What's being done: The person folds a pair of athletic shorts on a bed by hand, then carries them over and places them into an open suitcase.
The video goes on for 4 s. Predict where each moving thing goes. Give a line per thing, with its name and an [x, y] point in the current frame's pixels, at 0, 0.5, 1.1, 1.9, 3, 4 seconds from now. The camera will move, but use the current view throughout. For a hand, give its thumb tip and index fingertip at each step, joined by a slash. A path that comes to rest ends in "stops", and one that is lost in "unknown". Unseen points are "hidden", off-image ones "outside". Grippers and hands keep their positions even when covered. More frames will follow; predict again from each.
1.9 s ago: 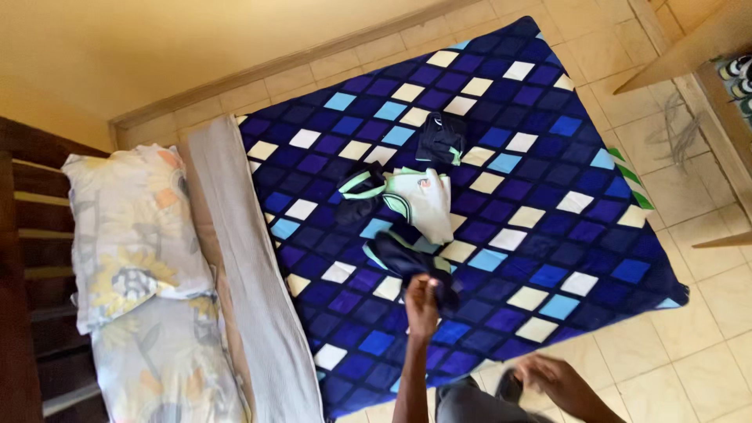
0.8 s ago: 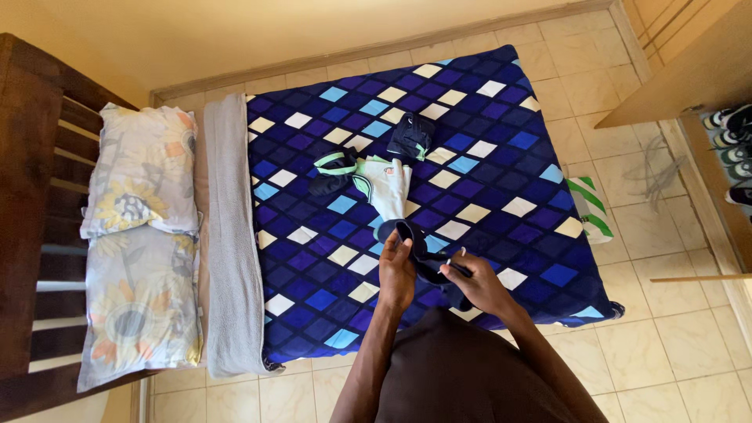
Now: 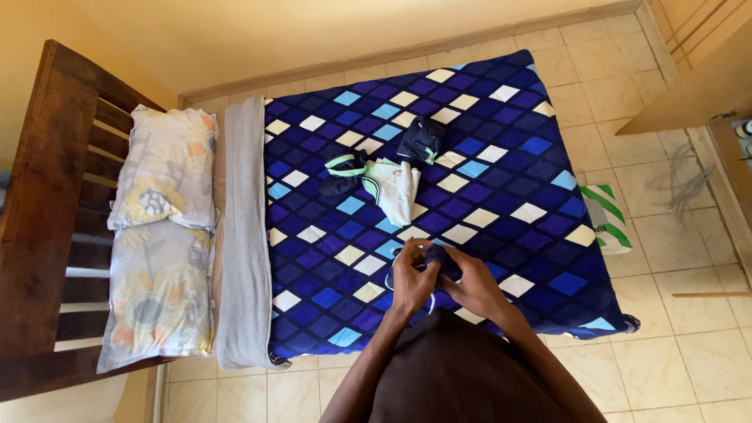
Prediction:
navy athletic shorts with mint green trim: [437, 261] [439, 277] [436, 268] [458, 259] [466, 262] [455, 276]
left hand: [432, 261]/[430, 246] [433, 250]/[423, 276] [431, 241]/[428, 241] [440, 254]/[441, 255] [452, 234]/[446, 235] [467, 244]/[471, 252]
right hand: [437, 283]/[435, 250] [453, 250]/[457, 236] [461, 258]/[464, 275] [477, 246]/[486, 271] [486, 247]/[485, 267] [473, 274]/[481, 266]

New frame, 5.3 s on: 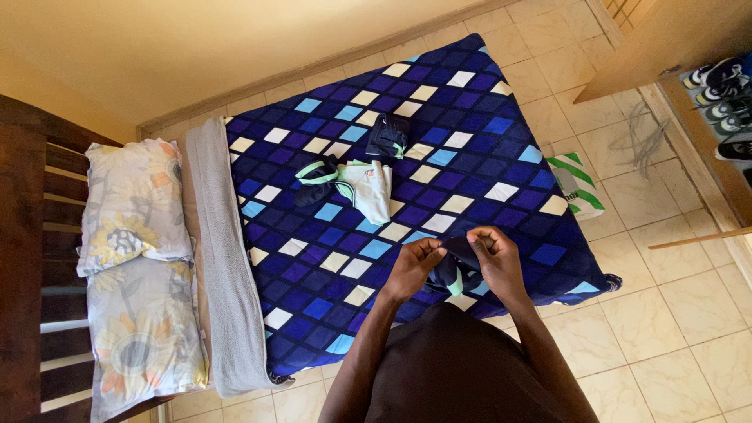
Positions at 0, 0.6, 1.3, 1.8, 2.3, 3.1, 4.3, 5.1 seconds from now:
navy athletic shorts with mint green trim: [455, 263] [429, 263] [451, 259] [445, 262] [436, 246] [439, 249] [440, 259] [454, 250]
left hand: [443, 249]/[447, 252] [432, 234]/[440, 245] [445, 273]/[439, 240] [437, 246]/[441, 236] [380, 250]/[374, 234] [416, 231]/[417, 222] [430, 253]/[427, 234] [416, 229]/[406, 249]
right hand: [471, 237]/[468, 238] [439, 266]/[438, 251] [463, 235]/[456, 244] [443, 262]/[447, 240] [491, 231]/[487, 209] [483, 234]/[485, 205] [445, 230]/[433, 228] [529, 230]/[541, 247]

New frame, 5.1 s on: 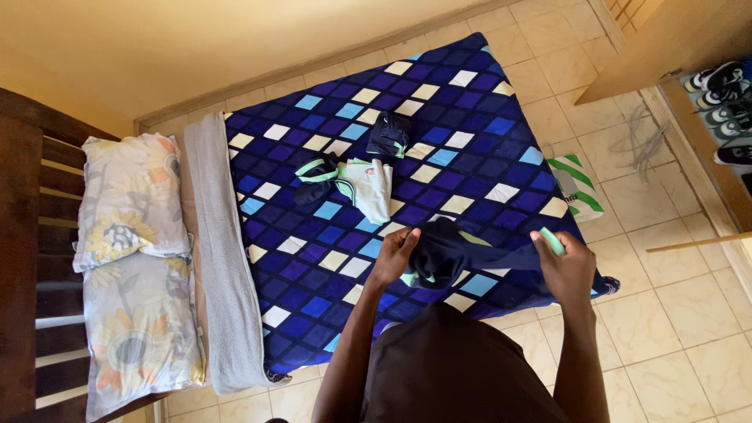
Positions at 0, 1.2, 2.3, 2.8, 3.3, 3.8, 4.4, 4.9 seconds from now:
navy athletic shorts with mint green trim: [456, 253] [445, 250] [447, 263] [446, 262] [438, 257] [452, 244] [478, 236] [499, 242]
left hand: [417, 231]/[407, 251] [437, 259]/[425, 238] [434, 238]/[444, 237] [425, 252]/[431, 242] [391, 243]/[392, 233] [383, 235]/[390, 225] [431, 206]/[428, 198] [436, 231]/[439, 216]
right hand: [531, 234]/[543, 251] [459, 238]/[457, 248] [470, 253]/[466, 242] [457, 250]/[458, 240] [490, 249]/[482, 224] [523, 243]/[512, 217] [538, 233]/[523, 220] [567, 220]/[548, 219]

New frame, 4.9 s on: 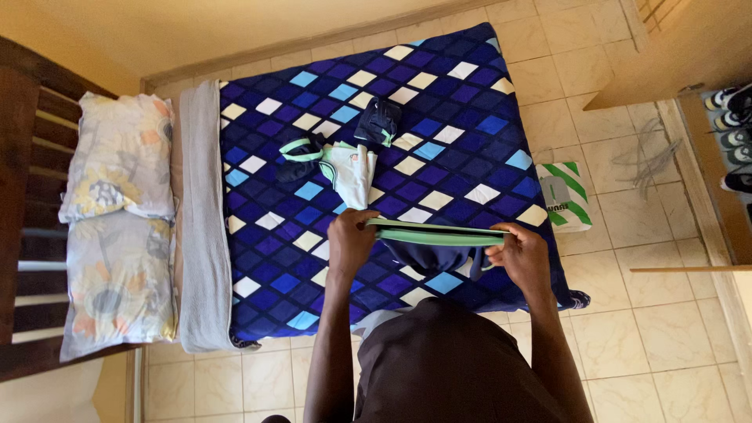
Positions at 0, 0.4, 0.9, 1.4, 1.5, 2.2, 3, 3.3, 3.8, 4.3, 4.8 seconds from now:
navy athletic shorts with mint green trim: [435, 244] [449, 256] [423, 267] [466, 285] [474, 287] [496, 269] [480, 283] [482, 312] [526, 352] [540, 362] [530, 373]
left hand: [373, 226]/[379, 212] [437, 239]/[447, 231] [398, 269]/[395, 248] [374, 260]/[379, 251] [373, 261]/[381, 256] [399, 238]/[396, 256] [486, 283]/[472, 279] [479, 302]/[469, 294] [505, 331]/[491, 314] [528, 344]/[505, 320] [533, 363]/[510, 337]
right hand: [506, 231]/[490, 228] [446, 257]/[447, 223] [437, 252]/[429, 242] [558, 274]/[557, 271] [577, 281]/[574, 280] [624, 268]/[623, 268] [488, 286]/[488, 278] [485, 311]/[489, 284] [516, 347]/[508, 326] [533, 354]/[517, 330] [524, 360]/[513, 337]

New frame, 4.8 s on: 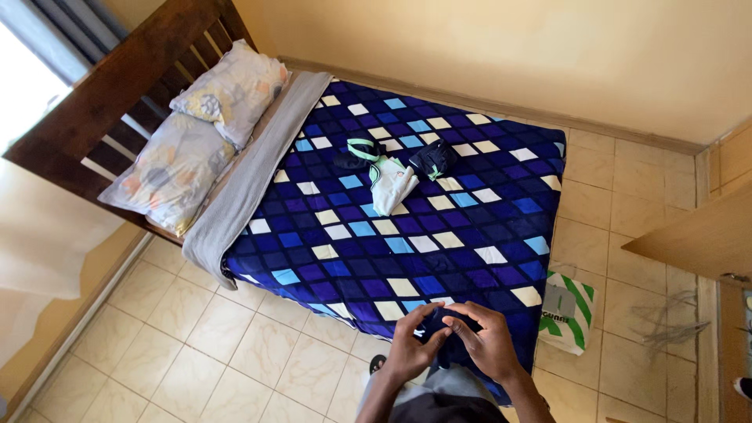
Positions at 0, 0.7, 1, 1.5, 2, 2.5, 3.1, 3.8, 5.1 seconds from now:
navy athletic shorts with mint green trim: [444, 338] [462, 382] [461, 403] outside outside outside outside outside outside
left hand: [451, 332]/[444, 304] [435, 383]/[440, 356] [406, 409]/[411, 386] outside/[397, 416] outside outside outside outside outside
right hand: [445, 321]/[446, 307] [473, 370]/[472, 353] [481, 381]/[481, 363] [486, 396]/[484, 376] outside outside outside outside outside

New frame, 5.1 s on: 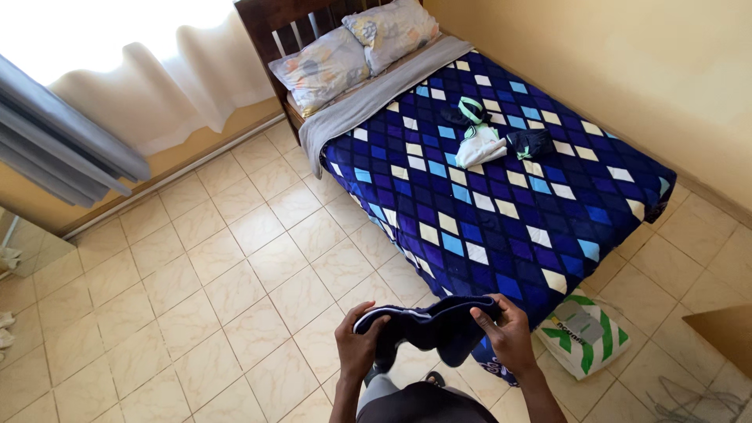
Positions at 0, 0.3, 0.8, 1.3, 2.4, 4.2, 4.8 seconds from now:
navy athletic shorts with mint green trim: [432, 328] [425, 321] [422, 296] [415, 272] [394, 238] [476, 182] [463, 145]
left hand: [386, 319]/[374, 303] [388, 311]/[375, 294] [384, 283]/[372, 266] [377, 273]/[366, 260] [357, 235]/[348, 225] [455, 175]/[460, 169] [459, 138]/[479, 138]
right hand: [474, 311]/[475, 309] [476, 305]/[477, 303] [465, 292]/[467, 291] [452, 262]/[453, 263] [426, 223]/[429, 229] [509, 176]/[511, 186] [466, 145]/[476, 142]

